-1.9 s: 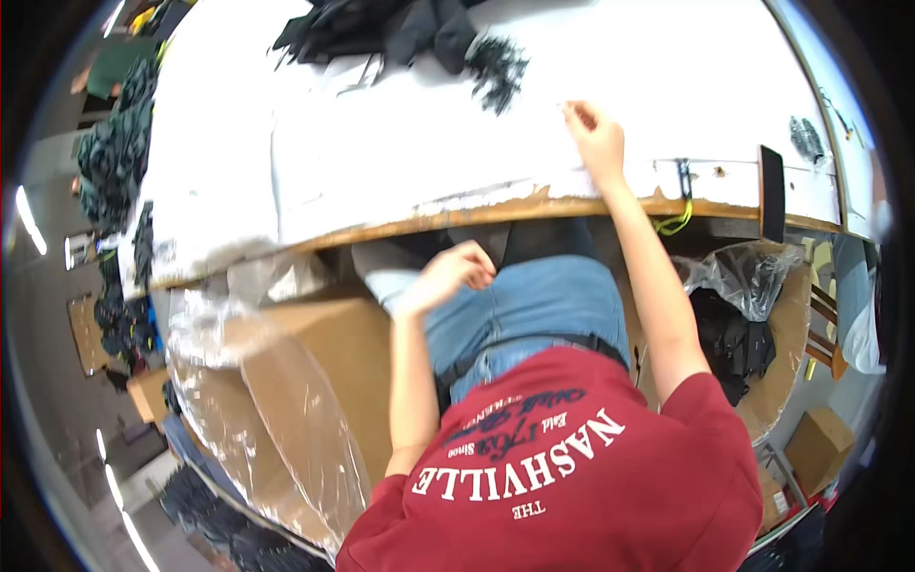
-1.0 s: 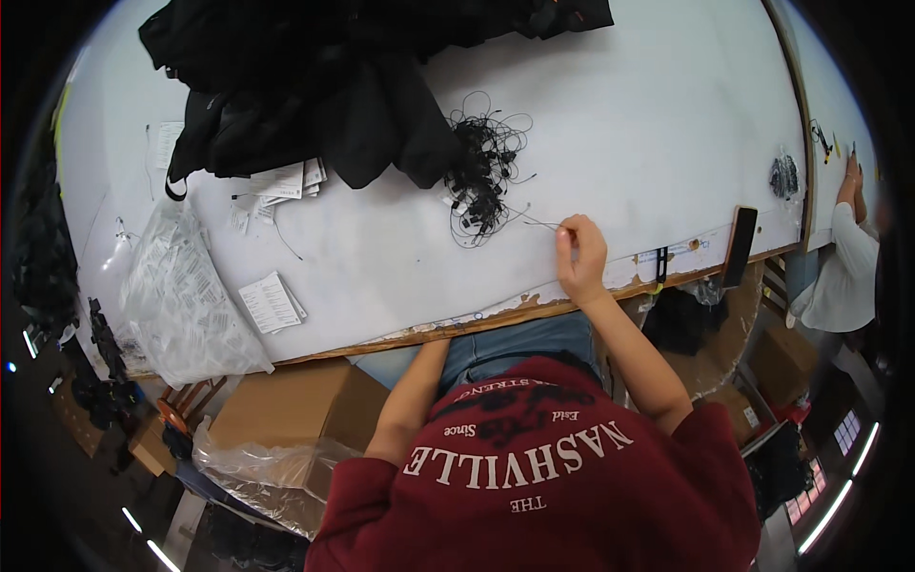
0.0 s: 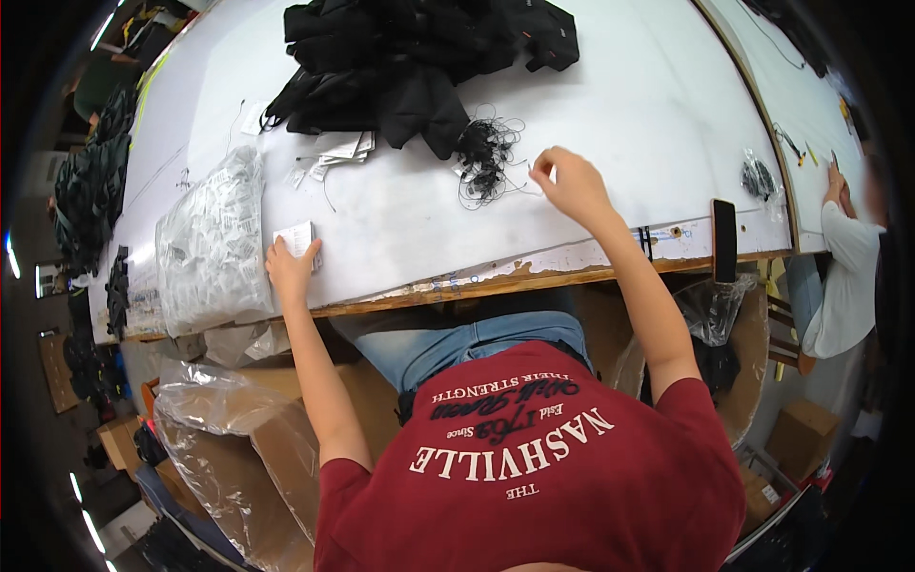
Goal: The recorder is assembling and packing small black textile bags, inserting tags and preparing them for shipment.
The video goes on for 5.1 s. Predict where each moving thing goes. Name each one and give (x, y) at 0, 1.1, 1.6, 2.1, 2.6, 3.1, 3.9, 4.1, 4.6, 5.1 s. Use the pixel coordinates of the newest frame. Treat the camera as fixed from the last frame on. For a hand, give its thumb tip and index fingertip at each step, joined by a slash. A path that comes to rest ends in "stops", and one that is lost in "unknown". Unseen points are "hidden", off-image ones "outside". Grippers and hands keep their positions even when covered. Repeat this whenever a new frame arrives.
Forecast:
black zippered OSMO pouch: hidden hidden hidden hidden hidden hidden (401, 94) (414, 195) (408, 216) (401, 236)
black and white hang tag: (296, 240) (429, 265) (444, 270) (488, 299) (482, 298) (499, 219) (585, 238) (575, 261) (530, 279) (494, 294)
thin black tag string: (523, 174) (452, 233) (458, 244) (492, 262) (485, 267) (495, 188) (603, 200) (583, 217) (518, 255) (471, 271)
left hand: (320, 243)/(276, 238) (435, 263)/(427, 241) (452, 277)/(447, 253) (480, 273)/(487, 270) (480, 277)/(480, 277) (495, 209)/(503, 191) (375, 109)/(367, 89) (334, 169)/(353, 169) (449, 262)/(467, 243) (451, 278)/(441, 273)
right hand: (533, 174)/(542, 176) (459, 240)/(465, 233) (469, 248)/(475, 241) (494, 265)/(499, 258) (491, 276)/(492, 270) (498, 184)/(494, 190) (615, 208)/(609, 213) (594, 222)/(590, 227) (526, 262)/(527, 264) (476, 277)/(474, 270)

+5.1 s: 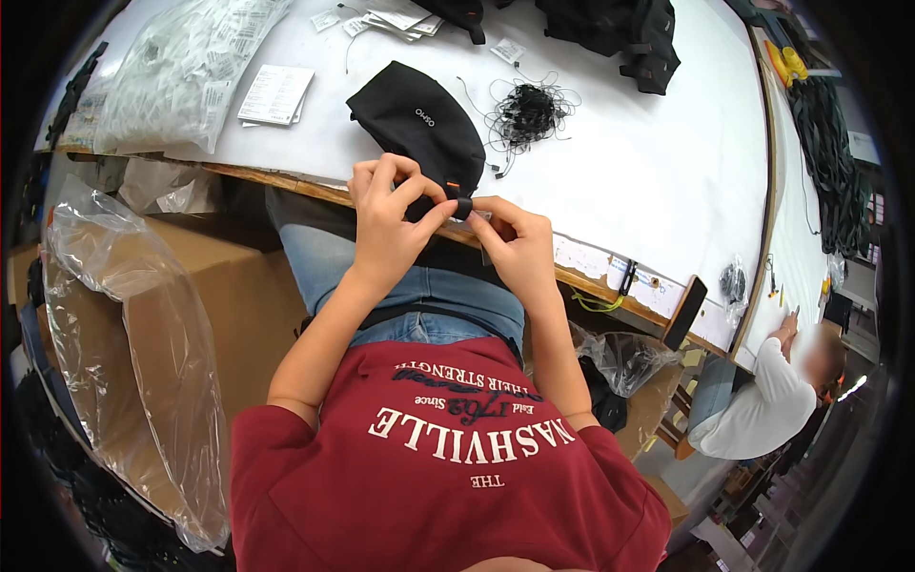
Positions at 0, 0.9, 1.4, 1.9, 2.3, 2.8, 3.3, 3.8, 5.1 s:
black zippered OSMO pouch: (419, 132) (410, 137) (403, 145) (398, 150) (397, 150) (396, 155) (437, 206) (450, 267) (456, 281)
black and white hang tag: (486, 246) (463, 238) (449, 234) (452, 232) (438, 234) hidden hidden hidden hidden
thin black tag string: (470, 209) (492, 209) (489, 221) (483, 225) (478, 224) hidden hidden hidden hidden
left hand: (447, 205)/(440, 195) (444, 199)/(446, 198) (478, 232)/(472, 225) (475, 231)/(466, 226) (471, 233)/(461, 227) (467, 271)/(460, 263) (389, 232)/(404, 208) (407, 293)/(433, 276) (412, 295)/(438, 280)
right hand: (472, 219)/(472, 210) (537, 223)/(540, 210) (507, 215)/(503, 217) (500, 214)/(493, 219) (487, 218)/(493, 223) (429, 172)/(447, 142) (484, 208)/(461, 186) (461, 248)/(477, 244) (479, 276)/(492, 271)

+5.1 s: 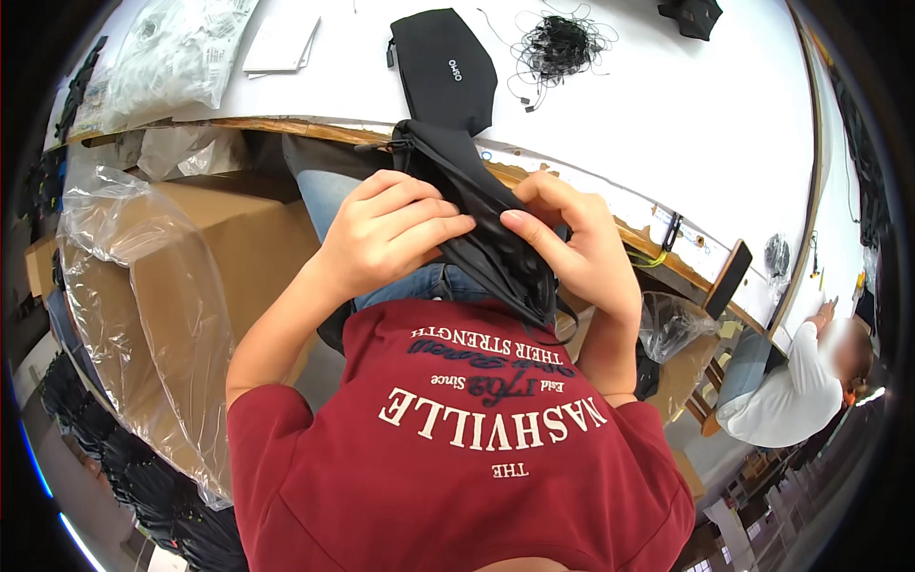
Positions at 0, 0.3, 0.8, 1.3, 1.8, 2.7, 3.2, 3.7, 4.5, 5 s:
black zippered OSMO pouch: (479, 222) (478, 223) (451, 254) (434, 246) (396, 191) (407, 213) (370, 196) (371, 222) (426, 236) (435, 219)
black and white hang tag: hidden hidden (478, 200) hidden hidden hidden (543, 243) (555, 245) (524, 155) (544, 148)
small white desiccant packet: outside outside outside outside (437, 180) (426, 221) (380, 195) (385, 224) hidden hidden
left hand: (430, 238)/(458, 220) (433, 241)/(448, 230) (435, 293)/(437, 273) (407, 281)/(411, 262) (394, 217)/(414, 204) (389, 263)/(400, 242) (357, 235)/(356, 220) (370, 244)/(368, 227) (416, 265)/(417, 250) (424, 254)/(421, 239)
right hand: (504, 216)/(520, 212) (511, 209)/(524, 205) (569, 50)/(561, 42) outside (450, 184)/(440, 166) (474, 245)/(462, 162) (517, 235)/(528, 210) (529, 252)/(537, 246) (538, 145)/(498, 157) (556, 143)/(551, 151)

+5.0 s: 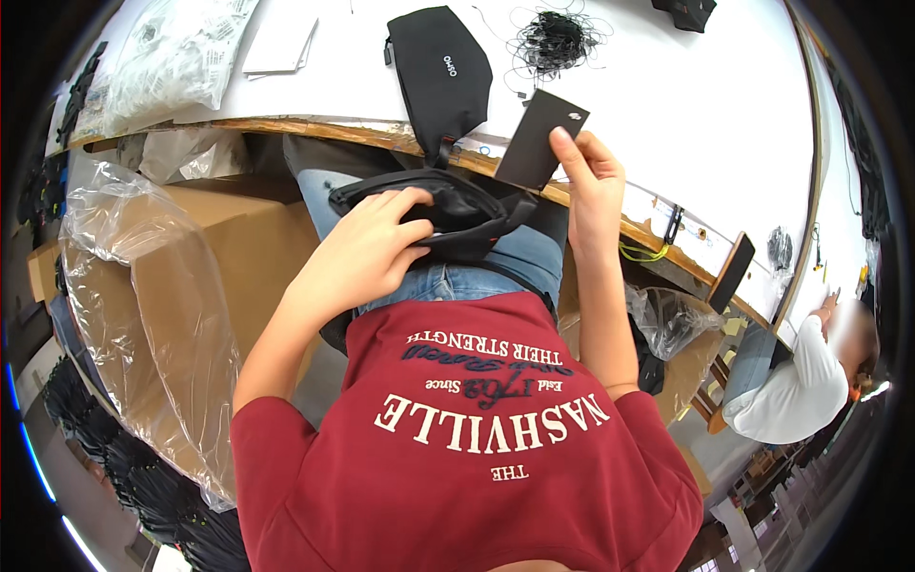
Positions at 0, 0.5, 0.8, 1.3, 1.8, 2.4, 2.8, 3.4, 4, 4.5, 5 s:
black zippered OSMO pouch: (433, 214) (430, 203) (441, 215) (450, 195) (487, 175) (528, 174) (527, 159) (487, 116) (455, 123) (450, 109) (504, 188)
black and white hang tag: (540, 140) (445, 211) hidden hidden hidden hidden hidden hidden hidden hidden hidden
left hand: (423, 250)/(420, 235) (423, 249)/(437, 230) (425, 249)/(440, 239) (436, 223)/(456, 206) outside outside outside (409, 109)/(446, 83) (435, 122)/(457, 102) (449, 112)/(451, 86) (495, 151)/(507, 126)
right hand: (553, 134)/(548, 143) (459, 228)/(470, 217) (480, 216)/(495, 206) (490, 213)/(508, 198) (531, 197)/(521, 165) (562, 200)/(547, 159) (565, 187)/(549, 149) (538, 161)/(526, 121) (496, 175)/(507, 144) (546, 181)/(531, 167) (547, 157)/(562, 145)

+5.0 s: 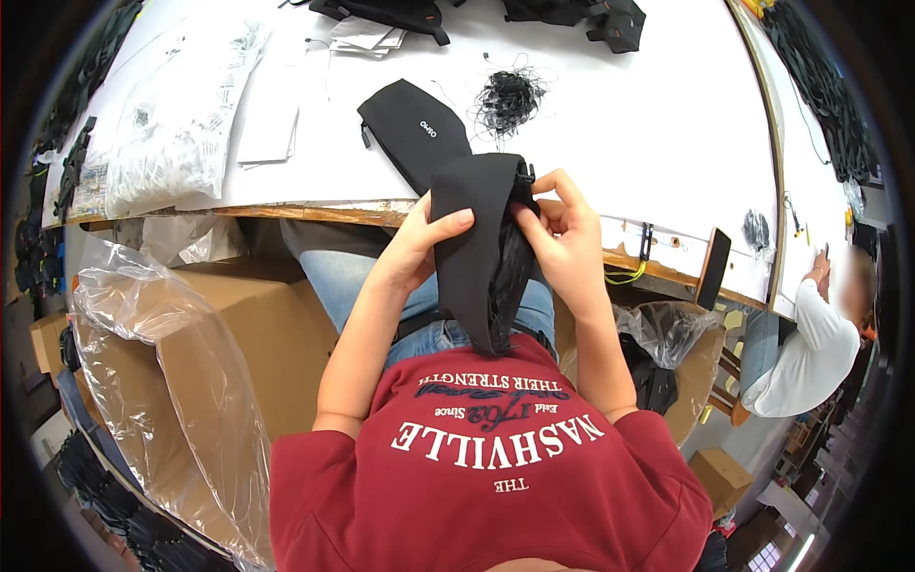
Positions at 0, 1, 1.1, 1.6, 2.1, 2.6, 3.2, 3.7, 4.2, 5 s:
black zippered OSMO pouch: (483, 246) (456, 286) (460, 295) (457, 289) (406, 270) (421, 238) (477, 270) (465, 232) (492, 265) (642, 133)
left hand: (469, 215)/(477, 189) (432, 189)/(458, 189) (445, 196)/(473, 189) (437, 175)/(456, 182) (346, 159)/(375, 182) (348, 166)/(367, 167) (415, 295)/(400, 208) (411, 230)/(396, 194) (392, 225)/(431, 211) (287, 135)/(271, 129)
right hand: (515, 211)/(526, 198) (487, 248)/(488, 219) (488, 215)/(490, 190) (482, 224)/(484, 215) (472, 322)/(472, 314) (487, 262)/(478, 212) (512, 235)/(500, 236) (527, 243)/(528, 175) (571, 252)/(556, 232) (512, 143)/(519, 138)

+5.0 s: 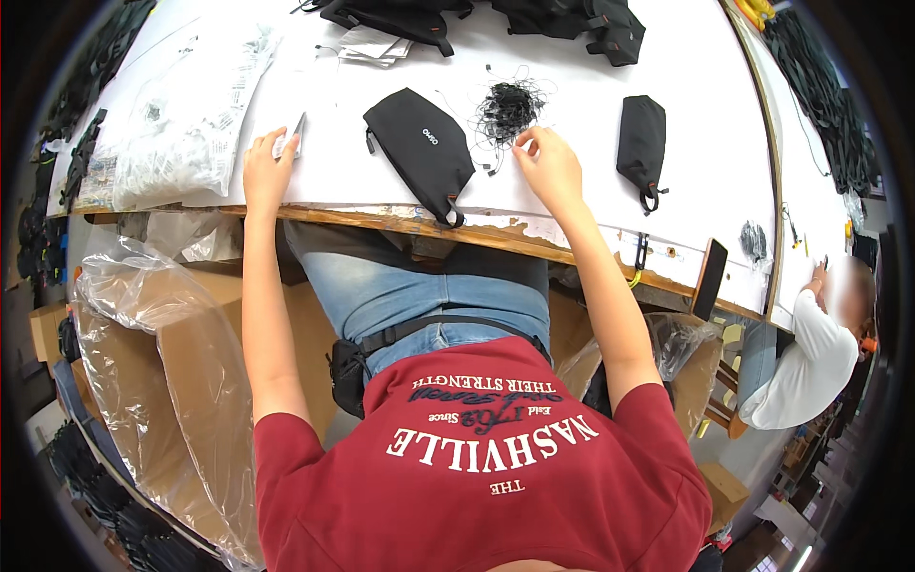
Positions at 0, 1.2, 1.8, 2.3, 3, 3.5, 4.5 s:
black zippered OSMO pouch: (419, 147) (419, 147) (419, 147) (419, 147) (419, 147) (424, 154) (428, 174)
black and white hang tag: (292, 137) (279, 126) (326, 111) (452, 197) (479, 309) (478, 227) (463, 264)
thin black tag string: (513, 146) (546, 112) (594, 82) (494, 148) (484, 276) (469, 241) (477, 244)
left hand: (294, 138)/(278, 131) (282, 128)/(274, 121) (330, 113)/(322, 90) (465, 202)/(468, 159) (473, 267)/(473, 267) (450, 232)/(450, 219) (419, 238)/(416, 232)
right hand: (512, 154)/(519, 149) (549, 109)/(554, 111) (619, 48)/(627, 27) (490, 172)/(502, 127) (485, 266)/(483, 278) (492, 235)/(488, 236) (520, 238)/(522, 227)

